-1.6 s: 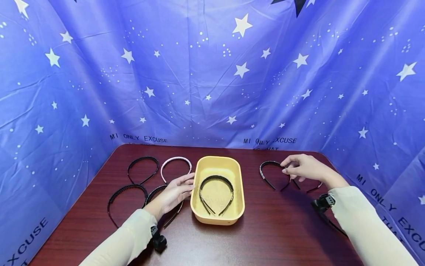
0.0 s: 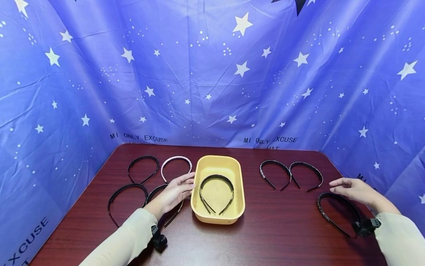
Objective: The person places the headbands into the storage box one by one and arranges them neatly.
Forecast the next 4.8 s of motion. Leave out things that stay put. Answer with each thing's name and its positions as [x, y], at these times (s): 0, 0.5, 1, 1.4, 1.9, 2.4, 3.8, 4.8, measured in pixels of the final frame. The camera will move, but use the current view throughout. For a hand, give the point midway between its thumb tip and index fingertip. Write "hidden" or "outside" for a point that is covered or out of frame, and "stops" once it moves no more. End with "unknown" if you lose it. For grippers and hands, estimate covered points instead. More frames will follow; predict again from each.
black toothed headband: [339, 214] [339, 214] [339, 213] [339, 213] [338, 213] [336, 212] [310, 193] [283, 184]
right hand: [336, 189] [341, 193] [344, 197] [344, 198] [346, 199] [346, 198] [320, 182] [295, 173]

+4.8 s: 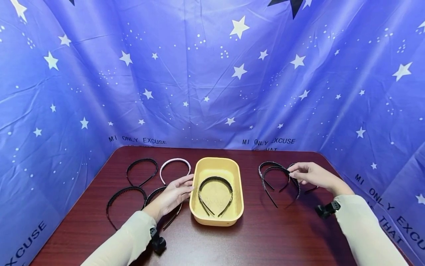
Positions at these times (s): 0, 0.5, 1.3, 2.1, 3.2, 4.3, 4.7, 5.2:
black toothed headband: [282, 185] [269, 184] [245, 185] [229, 186] [217, 188] [216, 192] stops
right hand: [294, 174] [280, 173] [256, 171] [240, 170] [231, 174] [230, 178] stops

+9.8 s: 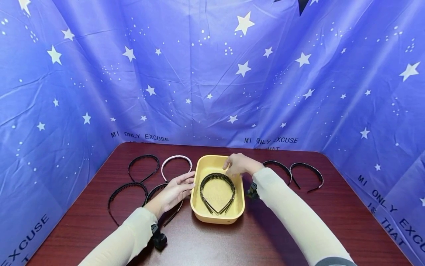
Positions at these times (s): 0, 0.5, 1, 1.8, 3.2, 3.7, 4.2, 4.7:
right hand: [229, 174] [235, 167] [246, 163] [270, 159] [286, 166] [287, 171] [288, 168] [288, 167]

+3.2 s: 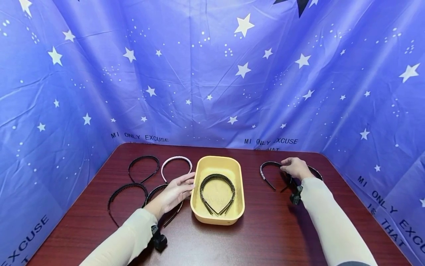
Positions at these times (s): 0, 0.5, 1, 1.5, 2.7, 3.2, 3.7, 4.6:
black headband with silver decorations: [276, 176] [274, 178] [275, 177] [276, 179] [277, 173] [275, 174] [268, 172] [250, 174]
right hand: [286, 167] [287, 172] [288, 169] [288, 168] [287, 161] [285, 160] [279, 158] [262, 160]

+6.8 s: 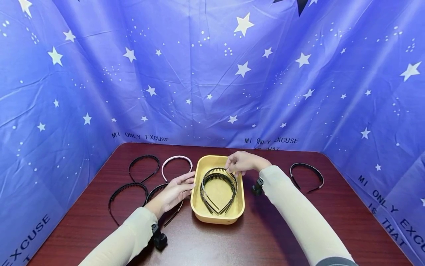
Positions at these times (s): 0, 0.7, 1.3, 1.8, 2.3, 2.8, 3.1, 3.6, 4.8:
right hand: [230, 171] [229, 173] [228, 174] [229, 173] [228, 171] [229, 168] [232, 167] [239, 163] [276, 161]

